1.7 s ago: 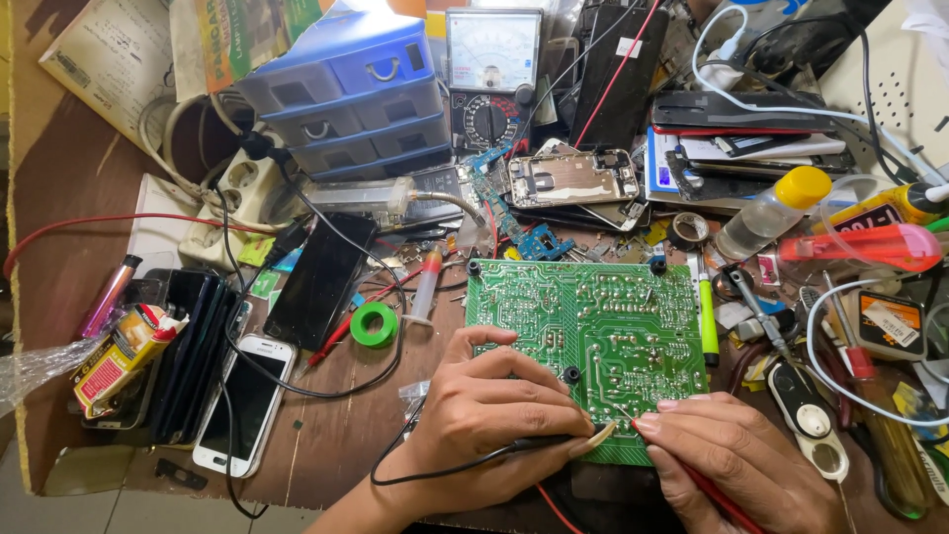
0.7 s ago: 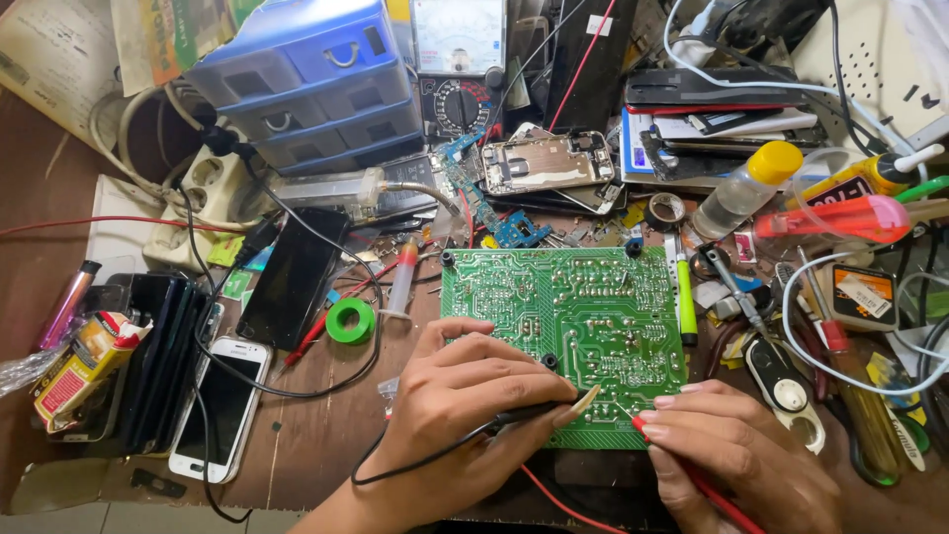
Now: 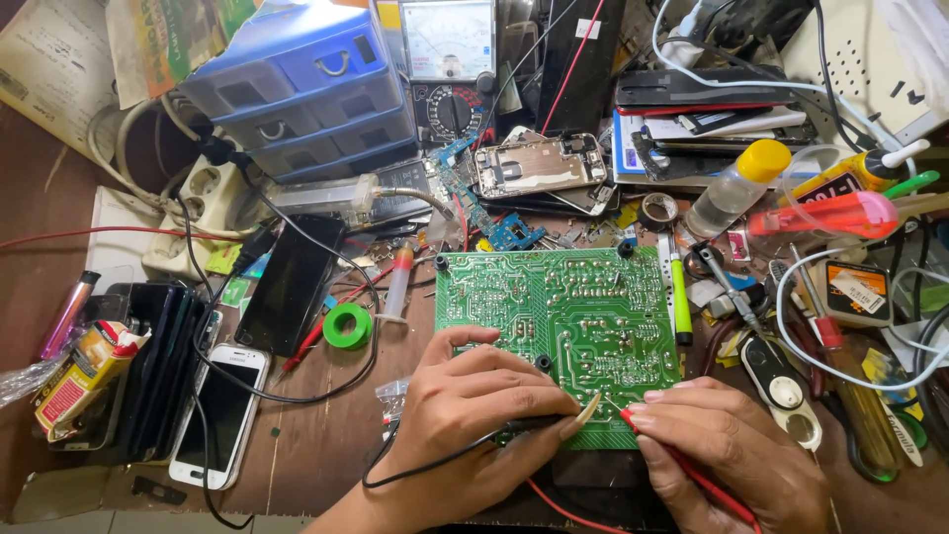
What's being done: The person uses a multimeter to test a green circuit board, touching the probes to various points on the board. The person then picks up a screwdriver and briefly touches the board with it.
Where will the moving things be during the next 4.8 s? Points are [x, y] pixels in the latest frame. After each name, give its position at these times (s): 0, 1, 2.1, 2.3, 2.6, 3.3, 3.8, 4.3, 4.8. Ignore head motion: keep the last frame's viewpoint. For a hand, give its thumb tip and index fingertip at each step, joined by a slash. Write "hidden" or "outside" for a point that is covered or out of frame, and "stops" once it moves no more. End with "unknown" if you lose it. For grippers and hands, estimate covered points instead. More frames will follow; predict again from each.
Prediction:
red multimeter probe: [687, 467] [672, 457] [707, 393] [702, 396] [707, 401] [697, 415] [637, 396] stops
black multimeter probe: [540, 421] [535, 430] [574, 328] [568, 323] [573, 327] [507, 300] [513, 306] [507, 309] [507, 311]
left hand: [582, 415]/[576, 416] [586, 423]/[575, 425] [602, 341]/[612, 333] [609, 336]/[610, 329] [613, 337]/[615, 328] [542, 300]/[533, 303] [549, 313]/[534, 321] stops
right hand: [642, 436]/[632, 423] [629, 431]/[625, 412] [670, 369]/[667, 350] [664, 373]/[659, 354] [664, 374]/[658, 355] [666, 400]/[653, 377] [601, 379]/[595, 363] stops

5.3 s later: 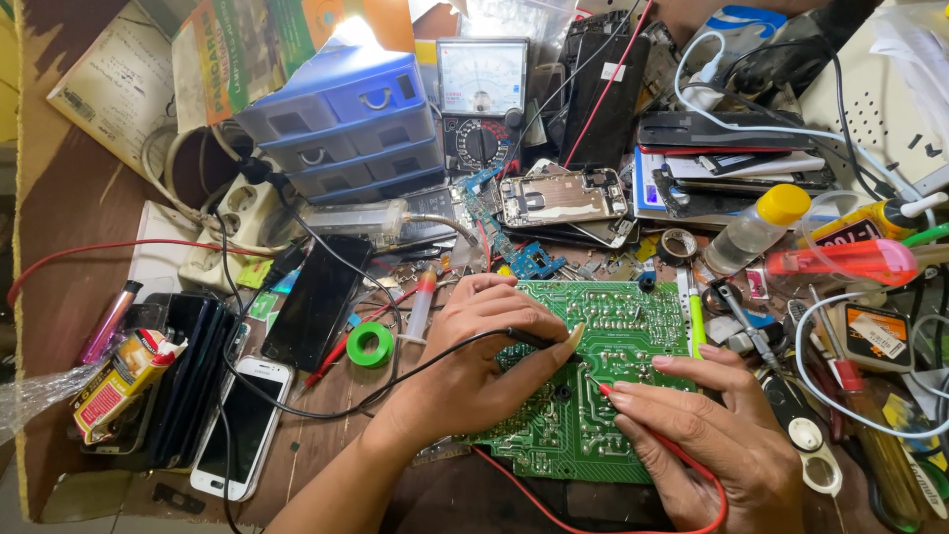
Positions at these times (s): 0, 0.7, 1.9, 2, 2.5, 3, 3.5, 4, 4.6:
red multimeter probe: [657, 435] [690, 494] [677, 513] [677, 512] [668, 505] [667, 505] [674, 507] [675, 501] [671, 492]
black multimeter probe: [534, 341] [546, 400] [558, 397] [558, 397] [555, 396] [554, 395] [553, 396] [556, 416] [558, 414]
left hand: [576, 345]/[562, 354] [593, 411]/[583, 413] [597, 407]/[584, 412] [594, 404]/[585, 411] [595, 413]/[588, 414] [598, 411]/[586, 413] [596, 410]/[583, 415] [596, 439]/[595, 436] [599, 439]/[593, 436]
right hand: [623, 414]/[614, 402] [657, 480]/[657, 458] [643, 494]/[643, 477] [642, 493]/[642, 477] [635, 478]/[637, 470] [638, 478]/[639, 470] [640, 486]/[638, 473] [649, 483]/[641, 462] [641, 473]/[636, 457]

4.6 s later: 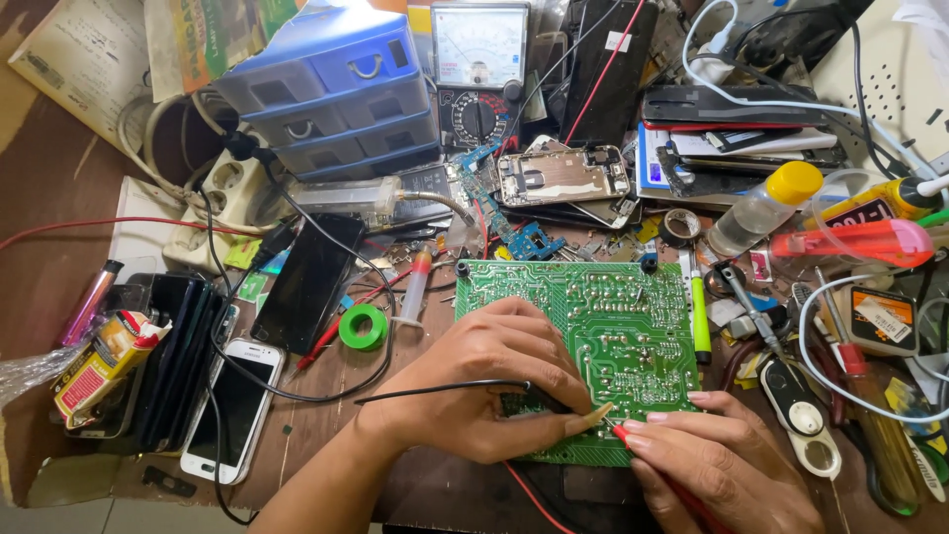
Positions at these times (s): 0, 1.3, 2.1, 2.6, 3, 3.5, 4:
red multimeter probe: [667, 479] [667, 479] [704, 481] [723, 425] [724, 429] stops
black multimeter probe: [553, 400] [551, 400] [547, 377] [592, 350] stops
left hand: [596, 426]/[589, 423] [596, 422]/[591, 425] [599, 404]/[597, 395] [635, 370]/[628, 362] [634, 366]/[629, 362] [635, 362]/[633, 353] [628, 370]/[636, 358]
right hand: [637, 459]/[633, 444] [638, 460]/[633, 444] [674, 453]/[668, 437] [686, 405]/[682, 383] stops

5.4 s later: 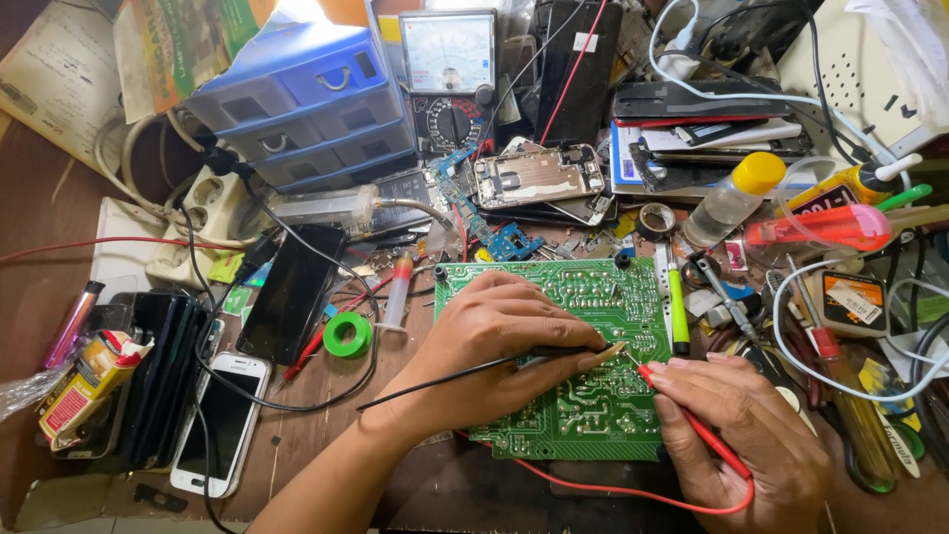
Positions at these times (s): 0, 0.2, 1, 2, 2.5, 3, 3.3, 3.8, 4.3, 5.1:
red multimeter probe: [691, 418] [698, 407] [697, 403] [695, 395] [695, 393] [697, 393] [697, 392] [699, 460] outside [259, 447]
black multimeter probe: [560, 350] [563, 353] [620, 376] [618, 369] [617, 368] [614, 368] [611, 368] [534, 411] [209, 440] [245, 387]
left hand: [600, 365]/[605, 351] [597, 364]/[606, 347] [624, 399]/[635, 388] [631, 388]/[625, 384] [628, 385]/[624, 383] [625, 384]/[618, 383] [623, 384]/[620, 383] [577, 425]/[588, 395] [188, 417]/[233, 439] [266, 405]/[237, 365]
right hand: [657, 392]/[651, 381] [666, 388]/[659, 370] [667, 379]/[660, 359] [667, 373]/[655, 356] [667, 373]/[652, 355] [669, 374]/[652, 356] [668, 370]/[651, 356] [646, 449]/[662, 403] outside [287, 450]/[308, 452]

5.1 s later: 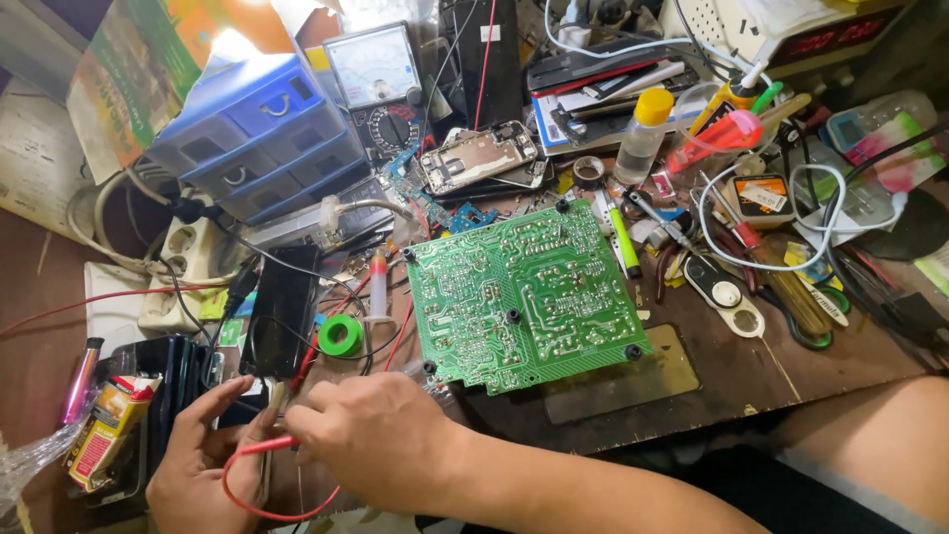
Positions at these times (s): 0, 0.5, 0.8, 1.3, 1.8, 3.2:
red multimeter probe: [276, 442] [263, 396] [283, 396] [289, 387] stops
black multimeter probe: [252, 398] [213, 399] [241, 445] [237, 426] stops
left hand: [275, 411]/[240, 380] [202, 454]/[185, 415] [280, 399]/[261, 392] [352, 402]/[310, 378] [512, 406]/[426, 313] [508, 392]/[410, 313]
right hand: [302, 438]/[321, 436] [307, 436]/[263, 406] [389, 515]/[371, 491] [725, 334]/[730, 309] [626, 380]/[635, 305] [626, 353]/[613, 321]

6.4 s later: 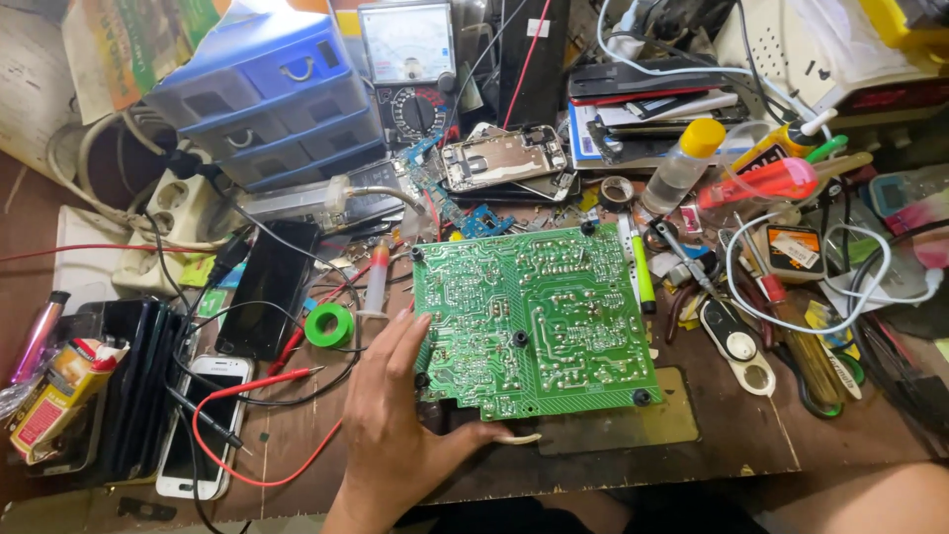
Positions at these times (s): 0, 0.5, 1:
left hand: [510, 430]/[424, 323] [311, 466]/[307, 377] [525, 496]/[527, 461]

